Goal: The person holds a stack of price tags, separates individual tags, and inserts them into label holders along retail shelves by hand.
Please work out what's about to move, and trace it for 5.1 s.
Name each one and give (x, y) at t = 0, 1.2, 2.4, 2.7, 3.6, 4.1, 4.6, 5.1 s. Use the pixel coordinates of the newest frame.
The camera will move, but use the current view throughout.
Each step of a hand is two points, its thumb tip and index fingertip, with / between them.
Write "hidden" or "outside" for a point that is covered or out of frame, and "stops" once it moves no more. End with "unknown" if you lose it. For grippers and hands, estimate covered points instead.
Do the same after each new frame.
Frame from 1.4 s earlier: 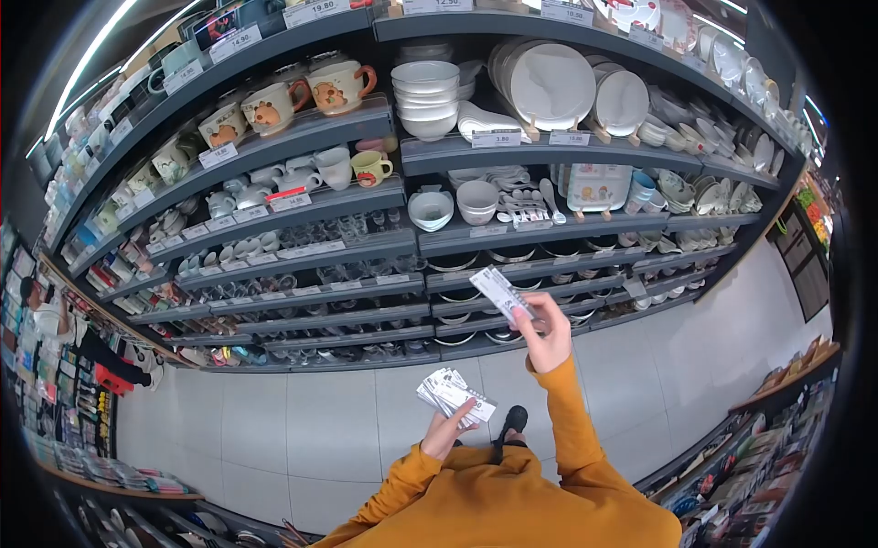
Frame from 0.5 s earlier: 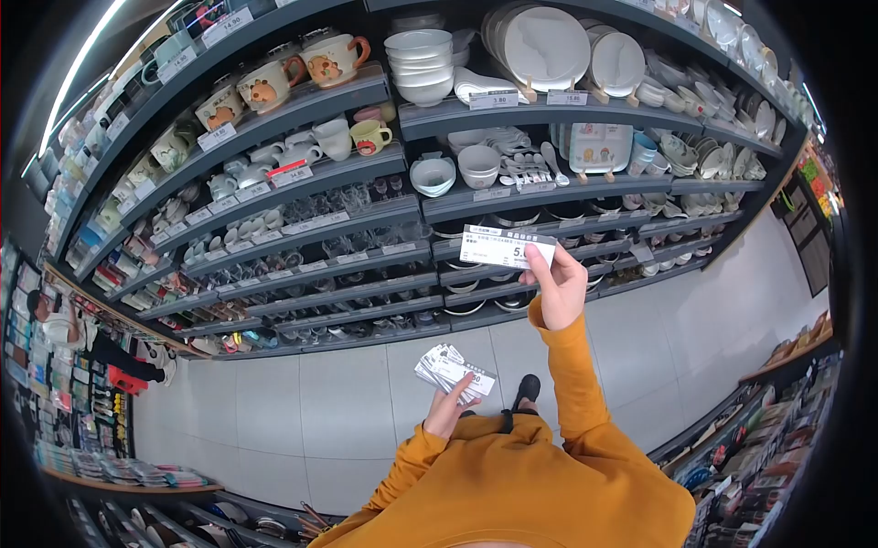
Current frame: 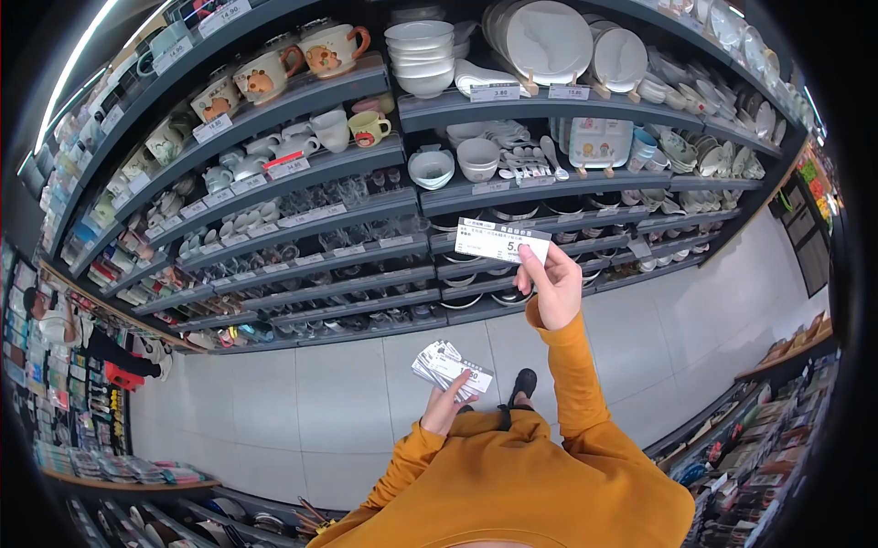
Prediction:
stack of white price tags: (449, 370) (641, 331) (761, 265) (762, 261) (772, 215) (765, 199) (775, 201) (773, 202)
white price tag with price starting with 5: (502, 242) (691, 296) (766, 282) (772, 276) (773, 226) (762, 195) (759, 180) (757, 183)
white price tag marked 13.50: (461, 374) (648, 339) (763, 271) (765, 267) (774, 220) (767, 203) (776, 203) (775, 204)
left hand: (466, 374)/(467, 368) (655, 337)/(648, 334) (767, 271)/(764, 275) (768, 265)/(765, 271) (777, 219)/(775, 223) (769, 202)/(766, 203) (778, 201)/(775, 203) (776, 202)/(773, 204)
right hand: (523, 253)/(515, 250) (720, 300)/(713, 299) (776, 282)/(777, 282) (782, 273)/(783, 273) (783, 224)/(782, 224) (772, 193)/(771, 192) (768, 177)/(767, 176) (766, 179)/(765, 179)

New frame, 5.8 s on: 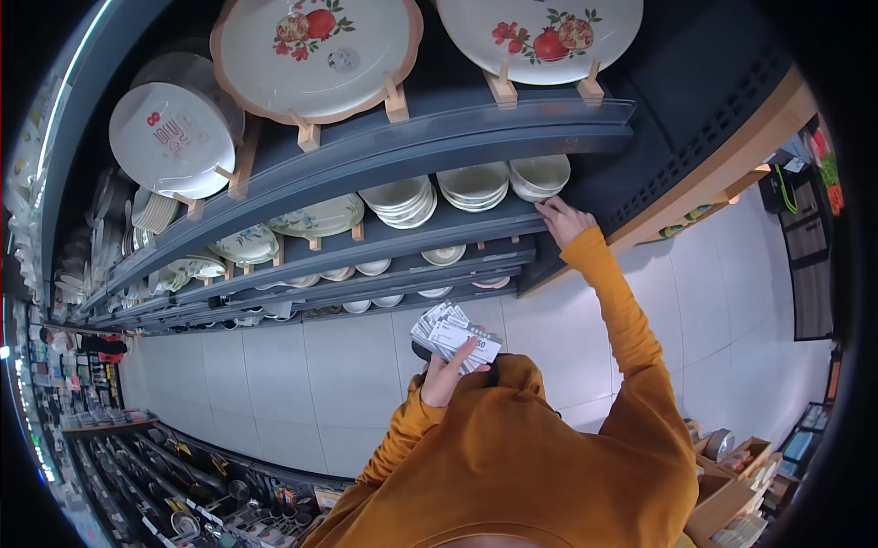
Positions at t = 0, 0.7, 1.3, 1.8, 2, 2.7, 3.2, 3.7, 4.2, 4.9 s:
stack of white price tags: (454, 337) (436, 330) (410, 356) (293, 444) (255, 470) (216, 485) (204, 433) (199, 366) (196, 337) (174, 357)
white price tag marked 13.50: (465, 342) (466, 320) (439, 349) (313, 440) (264, 467) (216, 480) (204, 428) (202, 360) (200, 332) (176, 353)
left hand: (472, 343)/(475, 328) (461, 333)/(469, 322) (416, 352)/(425, 340) (283, 444)/(316, 419) (246, 469)/(263, 453) (210, 486)/(222, 480) (198, 436)/(204, 416) (194, 367)/(199, 340) (189, 337)/(195, 310) (167, 356)/(175, 341)
right hand: (550, 219)/(542, 209) (501, 325)/(509, 327) (469, 359)/(483, 364) (340, 455)/(347, 453) (284, 479)/(288, 477) (225, 487)/(229, 482) (212, 437)/(205, 420) (202, 359)/(201, 351) (207, 337)/(211, 336) (187, 369)/(188, 362)

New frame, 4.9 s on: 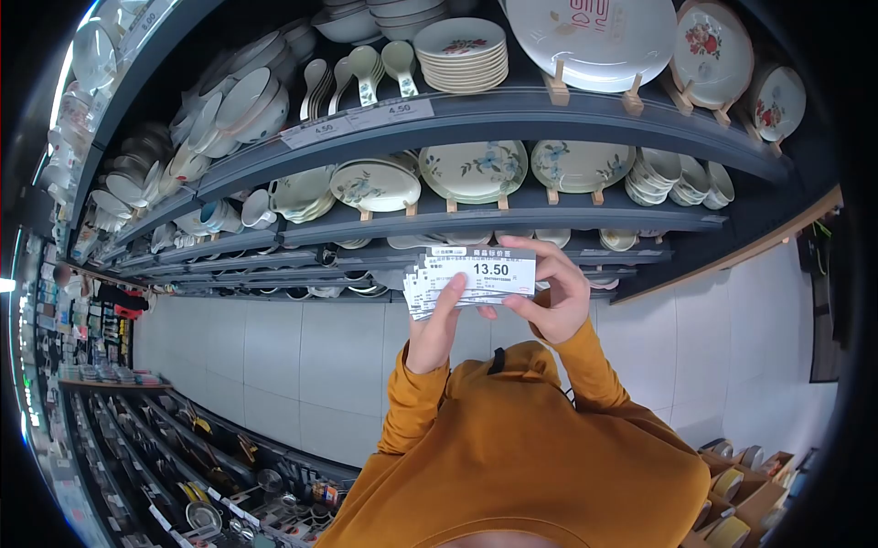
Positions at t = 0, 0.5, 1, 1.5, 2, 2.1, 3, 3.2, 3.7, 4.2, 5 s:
stack of white price tags: (466, 281) (300, 368) (240, 399) (234, 406) (234, 409) (233, 412) (242, 435) (257, 447) (320, 485) (307, 482) (180, 433)
white price tag marked 13.50: (480, 273) (311, 364) (246, 398) (239, 406) (238, 411) (237, 414) (247, 438) (262, 449) (324, 485) (308, 480) (180, 433)
left hand: (457, 277)/(473, 253) (295, 370)/(307, 353) (238, 406)/(240, 381) (240, 424)/(225, 384) (241, 425)/(230, 388) (240, 427)/(227, 390) (205, 415)/(239, 408) (218, 427)/(253, 417) (273, 460)/(310, 451) (267, 477)/(295, 452) (176, 444)/(174, 413)
right hand: (503, 300)/(524, 287) (323, 386)/(335, 382) (257, 417)/(260, 413) (253, 423)/(252, 418) (250, 430)/(252, 426) (250, 433)/(251, 429) (264, 456)/(263, 451) (277, 467)/(279, 462) (340, 504)/(343, 498) (329, 497)/(333, 488) (191, 447)/(181, 423)

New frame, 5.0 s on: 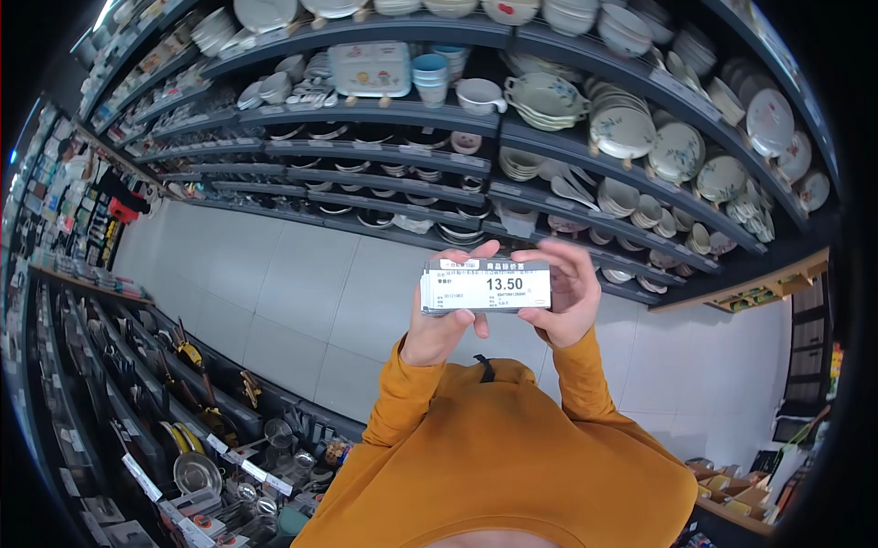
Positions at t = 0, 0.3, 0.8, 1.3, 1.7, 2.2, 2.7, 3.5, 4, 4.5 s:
stack of white price tags: (484, 286) (349, 270) (306, 190) (302, 110) (304, 95) (286, 89) (232, 112) (195, 132) (202, 138) (204, 140)
white price tag marked 13.50: (491, 285) (354, 268) (311, 187) (304, 108) (306, 92) (287, 87) (235, 110) (196, 131) (204, 135) (208, 137)
left hand: (465, 313)/(460, 249) (324, 294)/(328, 239) (269, 208)/(289, 171) (297, 121)/(289, 101) (312, 103)/(307, 86) (293, 93)/(294, 79) (229, 122)/(241, 105) (191, 139)/(204, 125) (200, 145)/(212, 129) (206, 150)/(214, 129)
right hand: (512, 315)/(536, 255) (375, 297)/(392, 232) (332, 209)/(343, 152) (319, 119)/(323, 83) (318, 97)/(322, 66) (298, 91)/(303, 63) (232, 116)/(247, 96) (193, 139)/(202, 124) (204, 142)/(206, 134) (207, 147)/(209, 134)

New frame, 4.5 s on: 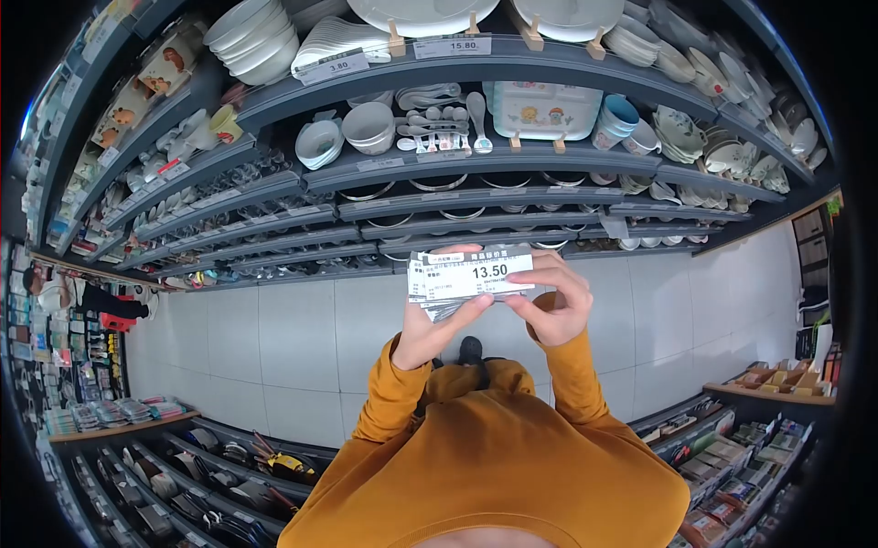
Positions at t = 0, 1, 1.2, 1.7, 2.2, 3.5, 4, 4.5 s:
stack of white price tags: (466, 281) (461, 277) (454, 274) (453, 265) (469, 261) (502, 274) (496, 279) (490, 283)
white price tag marked 13.50: (477, 274) (472, 270) (466, 265) (465, 258) (480, 254) (517, 267) (517, 273) (514, 276)
left hand: (486, 302)/(472, 251) (482, 297)/(468, 248) (476, 292)/(461, 245) (475, 282)/(458, 239) (489, 280)/(472, 237) (521, 292)/(510, 243) (513, 300)/(500, 249) (512, 304)/(494, 253)
right hand: (504, 298)/(513, 275) (497, 292)/(502, 271) (491, 285)/(494, 267) unknown

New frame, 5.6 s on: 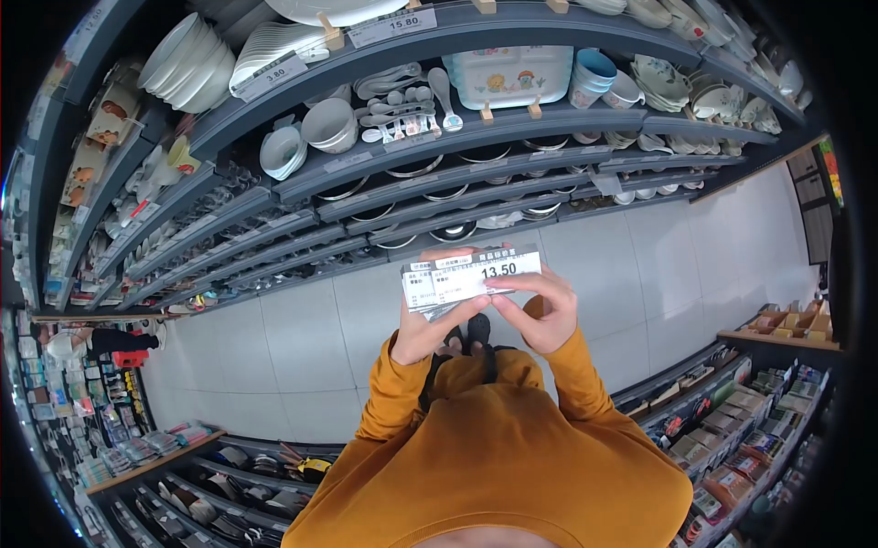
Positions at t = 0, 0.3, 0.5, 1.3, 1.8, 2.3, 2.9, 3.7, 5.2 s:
stack of white price tags: (460, 282) (401, 280) (388, 295) (703, 280) (758, 274) (776, 198) (778, 177) (798, 192) (800, 193)
white price tag marked 13.50: (486, 274) (427, 271) (410, 283) (712, 288) (762, 285) (780, 208) (783, 177) (773, 135) (780, 139)
left hand: (484, 301)/(466, 255) (426, 297)/(403, 252) (412, 308)/(392, 265) (700, 301)/(704, 273) (759, 292)/(762, 276) (782, 212)/(780, 200) (783, 184)/(778, 174) (801, 194)/(795, 186) (803, 196)/(797, 188)
right hand: (497, 301)/(491, 281) (454, 286)/(450, 261) (419, 304)/(410, 285) (725, 296)/(730, 274) (765, 301)/(766, 291) (783, 217)/(782, 213) (789, 182)/(786, 181) (776, 135)/(775, 133) (783, 143)/(781, 137)

